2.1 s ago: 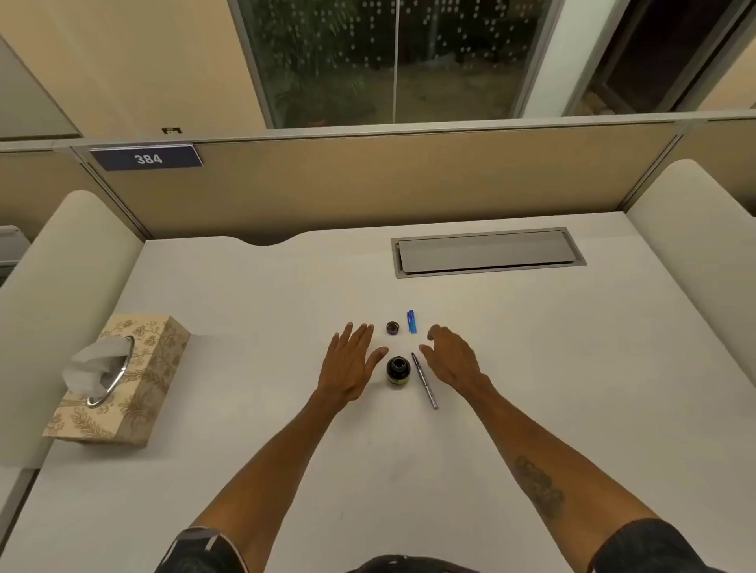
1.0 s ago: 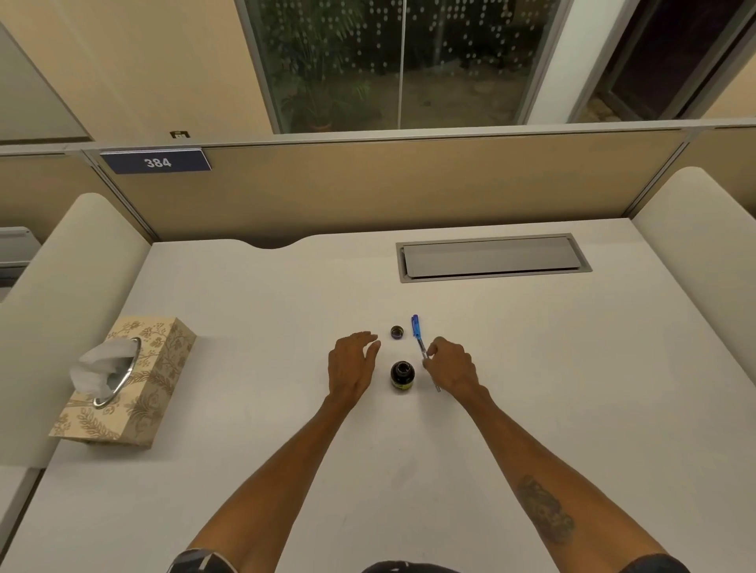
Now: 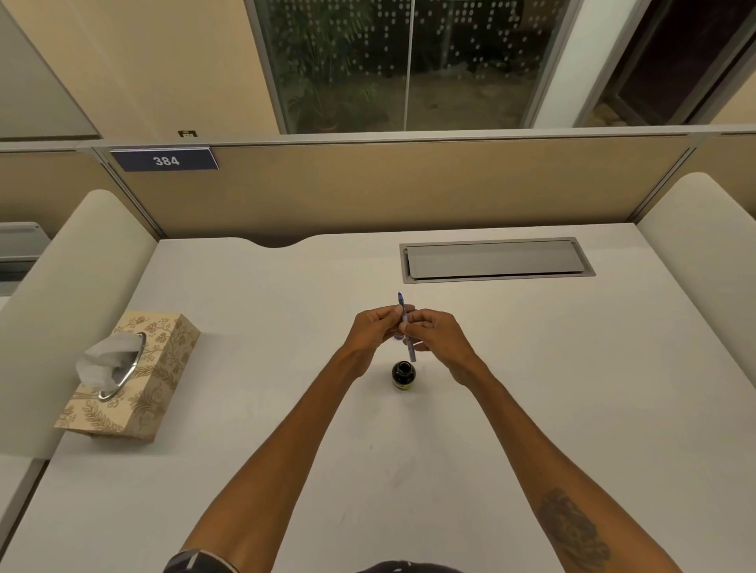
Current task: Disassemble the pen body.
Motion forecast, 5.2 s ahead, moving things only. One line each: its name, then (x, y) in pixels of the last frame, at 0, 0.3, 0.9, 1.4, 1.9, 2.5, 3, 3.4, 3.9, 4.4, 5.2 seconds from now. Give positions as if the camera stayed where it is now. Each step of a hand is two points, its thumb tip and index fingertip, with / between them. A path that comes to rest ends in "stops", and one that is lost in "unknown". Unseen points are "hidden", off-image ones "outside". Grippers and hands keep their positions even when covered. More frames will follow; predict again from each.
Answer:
silver-blue pen barrel: (410, 346) (410, 349) (412, 343) (414, 345) (418, 339) (417, 341) (417, 342) (418, 347) (420, 359) (435, 373) (453, 366)
left hand: (399, 312)/(410, 311) (400, 310)/(413, 311) (400, 306)/(413, 311) (403, 305)/(415, 311) (402, 301)/(417, 306) (399, 302)/(414, 305) (400, 304)/(415, 307) (401, 304)/(416, 308) (393, 297)/(408, 301) (396, 301)/(411, 302) (403, 317)/(410, 313)
right hand: (403, 325)/(401, 327) (404, 326)/(400, 330) (407, 319)/(398, 328) (401, 324)/(403, 325) (414, 311)/(401, 315) (411, 317)/(404, 316) (412, 318)/(402, 320) (410, 323)/(405, 320) (417, 331)/(403, 334) (420, 339)/(415, 334) (444, 331)/(437, 330)

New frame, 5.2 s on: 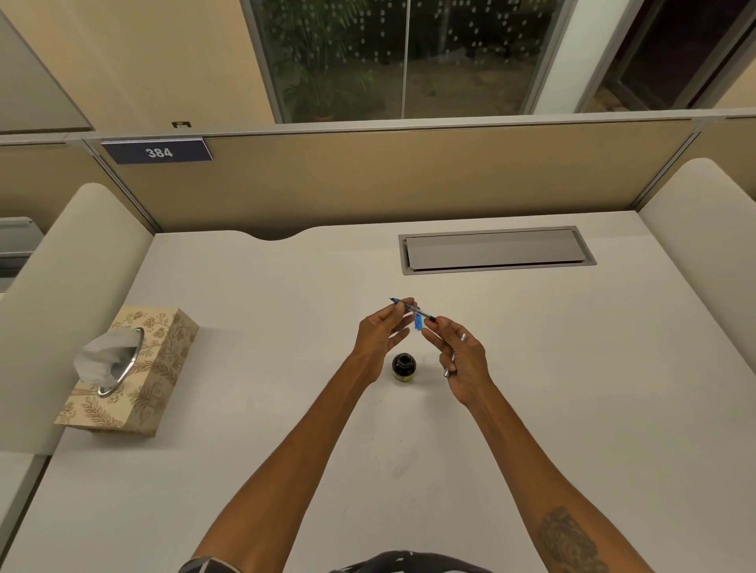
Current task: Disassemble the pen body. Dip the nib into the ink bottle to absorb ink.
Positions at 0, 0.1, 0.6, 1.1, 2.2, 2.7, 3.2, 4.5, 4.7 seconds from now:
pen nib section with red-tipped ink converter: (412, 308) (419, 307) (424, 343) (421, 348) (410, 354) stops
silver-blue pen barrel: (454, 358) (459, 358) (475, 341) (462, 338) (440, 344) (454, 340) (445, 340) stops
left hand: (403, 309)/(410, 305) (406, 316)/(408, 307) (377, 345)/(386, 332) (409, 364)/(401, 345) (411, 357)/(406, 350) stops
right hand: (444, 323)/(437, 322) (449, 320)/(443, 321) (454, 331)/(450, 334) (441, 334)/(437, 336) (421, 344)/(422, 341) (443, 342)/(436, 321) (429, 345)/(427, 337) (419, 341)/(427, 343) (419, 344)/(428, 340)

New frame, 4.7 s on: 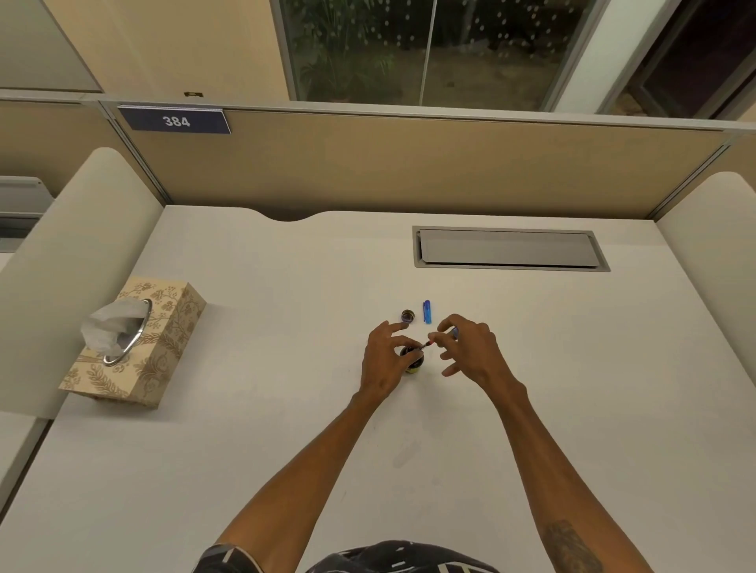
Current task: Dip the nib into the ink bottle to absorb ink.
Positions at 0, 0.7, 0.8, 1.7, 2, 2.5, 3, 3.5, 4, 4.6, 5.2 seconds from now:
left hand: (419, 350)/(416, 344) (419, 350)/(416, 344) (419, 351)/(416, 344) (418, 351)/(415, 344) (417, 351)/(416, 344) (417, 351)/(415, 343) (417, 350)/(415, 344) (416, 351)/(414, 344) (416, 351)/(415, 343) (416, 351)/(411, 335) (390, 345)/(394, 336)

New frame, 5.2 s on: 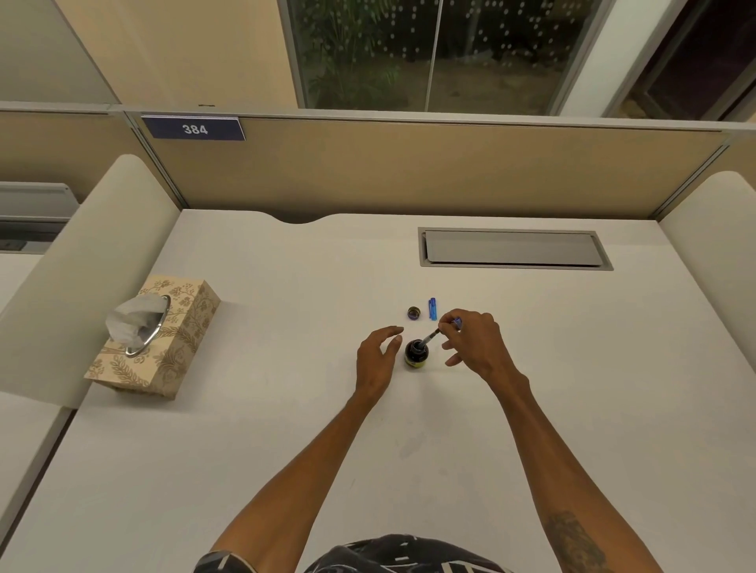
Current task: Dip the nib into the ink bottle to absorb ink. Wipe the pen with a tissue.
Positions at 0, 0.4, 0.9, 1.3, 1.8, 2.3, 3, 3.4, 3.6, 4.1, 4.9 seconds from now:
pen nib section with red-tipped ink converter: (431, 337) (431, 336) (431, 337) (430, 337) (440, 339) (447, 335) (398, 328) (339, 322) (314, 333) (230, 343) (164, 346)
silver-blue pen barrel: (457, 324) (456, 324) (455, 323) (455, 326) (469, 332) (496, 377) (447, 378) (425, 362) (402, 354) (310, 331) (176, 299)
left hand: (396, 337)/(401, 329) (394, 343)/(400, 332) (395, 347)/(402, 334) (395, 350)/(401, 336) (397, 352)/(402, 340) (401, 348)/(401, 342) (395, 321)/(401, 316) (334, 314)/(342, 310) (311, 323)/(319, 321) (220, 335)/(230, 330) (155, 335)/(161, 330)
right hand: (442, 328)/(443, 326) (442, 327)/(444, 326) (441, 327)/(442, 325) (441, 329)/(441, 325) (455, 331)/(454, 332) (475, 348)/(471, 345) (427, 347)/(417, 339) (404, 340)/(392, 325) (379, 333)/(368, 319) (283, 306)/(272, 303) (163, 310)/(160, 294)

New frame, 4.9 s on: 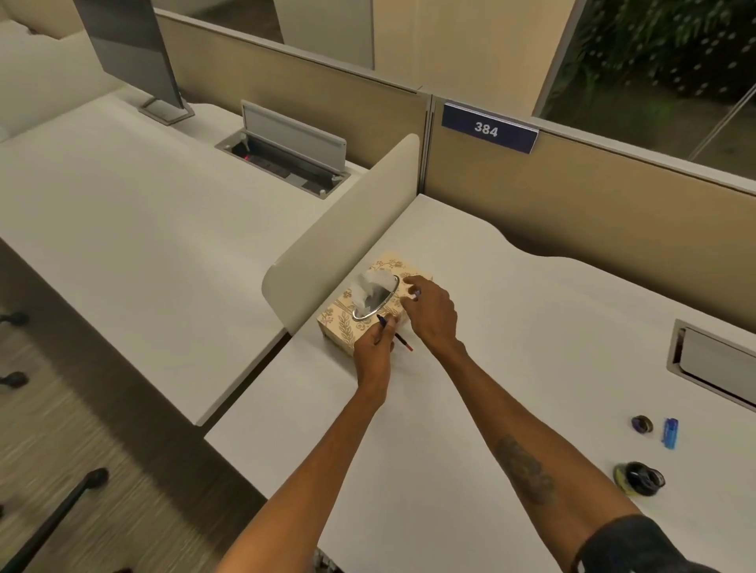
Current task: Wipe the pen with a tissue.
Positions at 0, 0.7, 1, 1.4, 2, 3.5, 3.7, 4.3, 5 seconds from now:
pen nib section with red-tipped ink converter: (396, 333) (394, 331) (394, 330) (393, 331) (394, 330) (395, 337) (396, 340) (470, 325) (613, 410)
silver-blue pen barrel: (416, 292) (400, 283) (393, 279) (384, 273) (400, 268) hidden hidden (553, 303) (715, 424)
white tissue: (372, 291) (364, 290) (365, 295) (365, 294) (374, 288) (383, 293) (406, 280) (501, 302) (652, 405)
left hand: (393, 319)/(401, 318) (391, 326)/(388, 321) (390, 325)/(388, 320) (392, 322)/(390, 321) (394, 322)/(391, 320) (397, 327)/(393, 321) (398, 327)/(393, 318) (477, 311)/(474, 298) (624, 397)/(625, 383)
right hand: (403, 297)/(405, 280) (378, 286)/(375, 280) (384, 283)/(376, 280) (387, 276)/(370, 270) (401, 274)/(385, 265) (390, 286)/(404, 264) (416, 274)/(425, 257) (519, 302)/(526, 309) (659, 412)/(657, 390)

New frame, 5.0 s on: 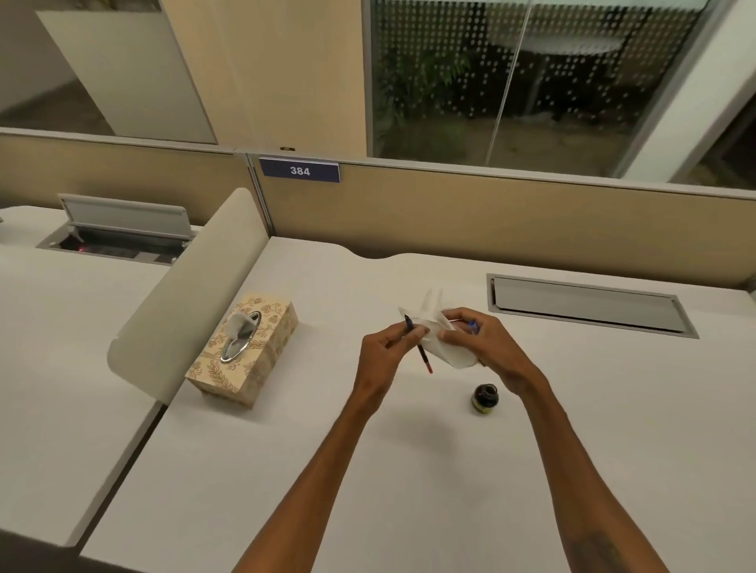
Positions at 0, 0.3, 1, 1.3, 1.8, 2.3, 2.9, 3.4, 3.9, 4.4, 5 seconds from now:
pen nib section with red-tipped ink converter: (419, 345) (432, 345) (478, 350) (481, 336) (504, 350) (509, 347) (524, 352) (529, 353) (521, 351) (521, 344) (514, 334)
silver-blue pen barrel: (474, 327) (513, 328) (536, 338) (552, 334) (567, 329) (571, 336) (580, 343) (580, 343) (572, 335) (574, 327) (588, 335)
white tissue: (439, 331) (456, 330) (508, 352) (520, 340) (533, 338) (524, 340) (535, 343) (544, 342) (530, 333) (531, 326) (544, 319)
left hand: (420, 332)/(423, 323) (436, 331)/(435, 324) (483, 335)/(488, 329) (484, 326)/(492, 322) (511, 340)/(506, 329) (517, 334)/(514, 329) (536, 338)/(535, 333) (533, 340)/(535, 323) (527, 331)/(521, 314) (521, 325)/(517, 313) (521, 322)/(509, 316)
right hand: (442, 333)/(440, 319) (489, 313)/(484, 302) (498, 348)/(500, 334) (519, 328)/(516, 330) (526, 323)/(525, 317) (544, 315)/(520, 323) (550, 325)/(528, 321) (555, 317)/(528, 317) (541, 314)/(531, 312) (541, 307)/(538, 306) (564, 307)/(562, 303)

